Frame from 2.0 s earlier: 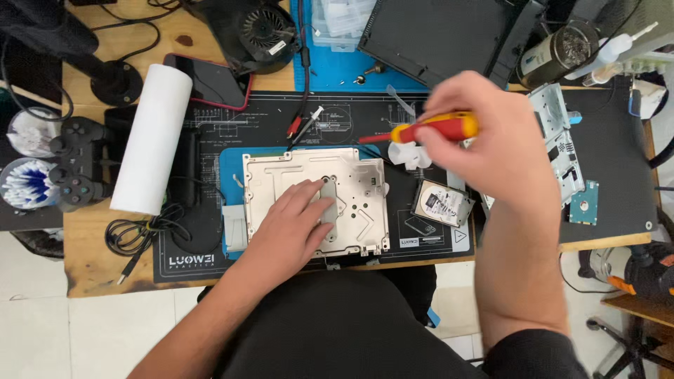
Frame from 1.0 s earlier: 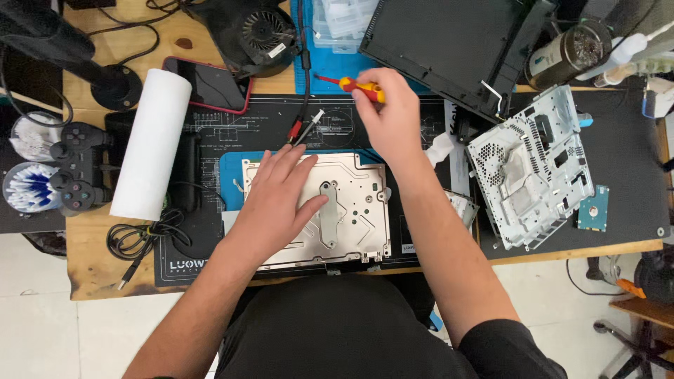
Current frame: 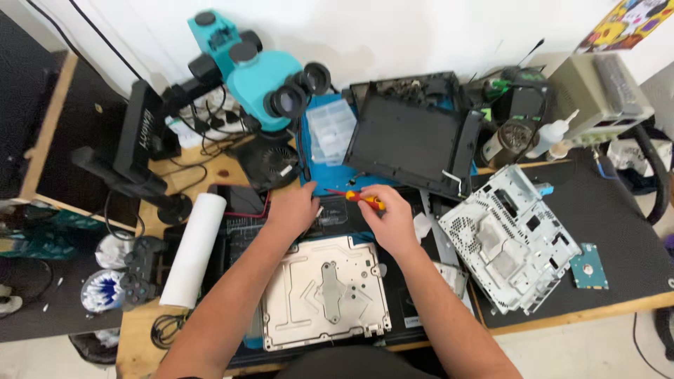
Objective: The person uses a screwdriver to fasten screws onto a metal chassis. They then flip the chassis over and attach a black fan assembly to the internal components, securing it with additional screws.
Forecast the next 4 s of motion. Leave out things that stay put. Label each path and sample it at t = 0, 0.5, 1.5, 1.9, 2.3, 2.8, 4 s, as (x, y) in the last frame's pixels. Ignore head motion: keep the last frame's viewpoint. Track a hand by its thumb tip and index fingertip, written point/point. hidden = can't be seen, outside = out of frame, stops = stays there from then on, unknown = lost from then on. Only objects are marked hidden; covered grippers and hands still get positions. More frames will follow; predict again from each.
red and yellow screwdriver: (358, 197) (357, 200) (370, 270) (368, 281) (362, 287) (333, 317) (340, 320)
left hand: (317, 201)/(315, 187) (308, 197)/(303, 203) (313, 292)/(321, 287) (328, 311)/(322, 308) (329, 305)/(319, 305) (331, 309)/(323, 311) (336, 338)/(337, 307)
right hand: (361, 202)/(361, 196) (361, 206)/(360, 198) (381, 265)/(396, 247) (376, 277)/(392, 260) (369, 285)/(381, 267) (340, 322)/(324, 319) (340, 327)/(332, 312)

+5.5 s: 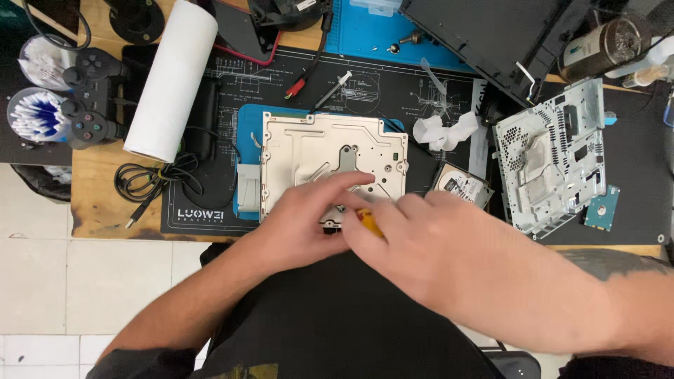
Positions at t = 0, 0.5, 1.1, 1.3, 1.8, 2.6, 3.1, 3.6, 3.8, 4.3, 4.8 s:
red and yellow screwdriver: (365, 218) (349, 218) (365, 221) (351, 223) (355, 224) (357, 223) (368, 212) (363, 220) (352, 220) (354, 224) (356, 228)
left hand: (361, 232)/(371, 181) (351, 230)/(369, 177) (361, 234)/(370, 188) (355, 230)/(360, 187) (362, 235)/(366, 197) (361, 233)/(361, 143) (352, 227)/(371, 159) (334, 235)/(358, 186) (334, 233)/(356, 186) (336, 235)/(356, 184) (337, 238)/(357, 182)
right hand: (400, 240)/(360, 217) (358, 254)/(367, 208) (405, 244)/(352, 210) (392, 229)/(362, 197) (354, 260)/(396, 236) (355, 255)/(402, 234) (404, 219)/(381, 223) (357, 240)/(403, 223) (361, 231)/(382, 227) (372, 246)/(332, 229) (378, 248)/(329, 206)

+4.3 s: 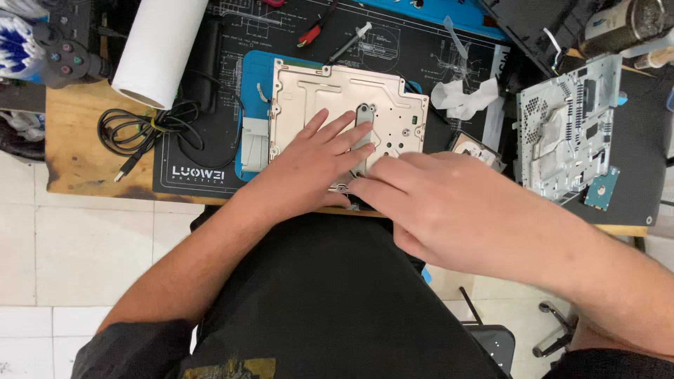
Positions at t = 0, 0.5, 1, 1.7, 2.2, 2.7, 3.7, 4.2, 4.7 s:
red and yellow screwdriver: (381, 185) (383, 189) (395, 174) (391, 184) (388, 185) (392, 183) (387, 184) (378, 184) (386, 183)
left hand: (345, 203)/(372, 148) (346, 206)/(373, 147) (384, 197)/(380, 146) (400, 203)/(406, 166) (405, 210)/(404, 170) (398, 206)/(402, 171) (379, 193)/(405, 143) (375, 192)/(402, 157) (381, 189)/(394, 172)
right hand: (400, 209)/(358, 189) (404, 212)/(355, 164) (381, 179)/(407, 158) (380, 208)/(451, 203) (372, 204)/(433, 189) (395, 202)/(451, 199) (464, 194)/(411, 166) (448, 197)/(407, 179) (417, 198)/(412, 176)

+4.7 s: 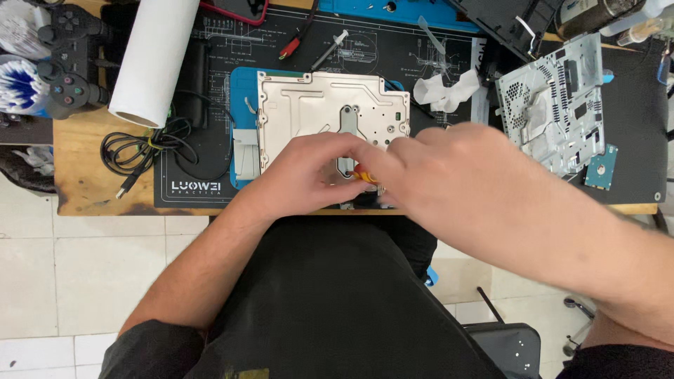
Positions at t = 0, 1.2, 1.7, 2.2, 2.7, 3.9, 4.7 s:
red and yellow screwdriver: (364, 174) (359, 173) (364, 173) (357, 176) (371, 177) (363, 178) (384, 150)
left hand: (364, 182)/(375, 164) (371, 185)/(379, 176) (376, 194)/(378, 177) (375, 189)/(389, 177) (372, 190)/(386, 171) (361, 188)/(377, 173) (320, 142)/(343, 121)
right hand: (397, 184)/(389, 163) (427, 180)/(383, 161) (355, 195)/(411, 177) (431, 183)/(387, 170) (370, 197)/(419, 180) (367, 193)/(398, 178) (388, 173)/(401, 139)

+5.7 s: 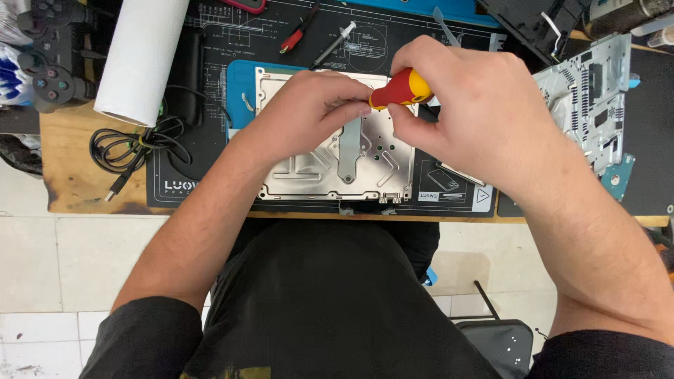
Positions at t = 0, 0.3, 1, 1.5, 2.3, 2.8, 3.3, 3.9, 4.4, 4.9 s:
red and yellow screwdriver: (394, 92) (391, 94) (375, 90) (374, 95) (373, 95) (376, 92) (377, 80) (377, 81) (377, 91) (380, 83)
left hand: (369, 106)/(385, 104) (366, 107)/(378, 107) (371, 110)/(372, 106) (367, 109)/(351, 118) (366, 110)/(347, 120) (368, 110)/(348, 118) (365, 109)/(384, 91) (367, 107)/(360, 112) stops
right hand: (398, 107)/(406, 73) (400, 114)/(396, 77) (355, 110)/(439, 96) (440, 86)/(434, 92) (452, 88)/(423, 89) (398, 116)/(418, 79) (356, 81)/(438, 79) (370, 81)/(454, 89) (398, 92)/(432, 80) (376, 100)/(436, 69)

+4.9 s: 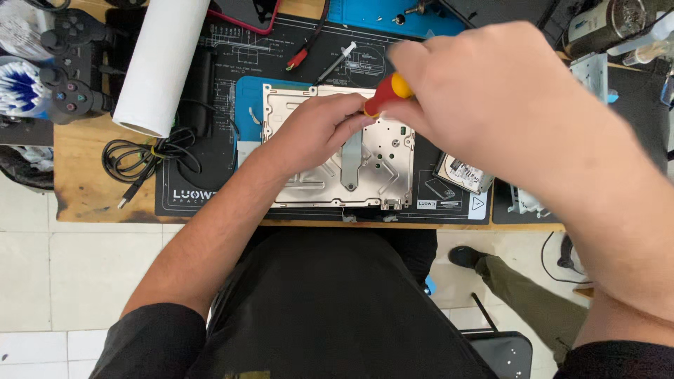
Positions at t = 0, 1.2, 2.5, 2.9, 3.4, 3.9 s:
right hand: (381, 109)/(436, 82) (380, 96)/(444, 87) (373, 102)/(430, 84) (370, 106)/(414, 80) (380, 105)/(419, 94) (368, 109)/(434, 93)

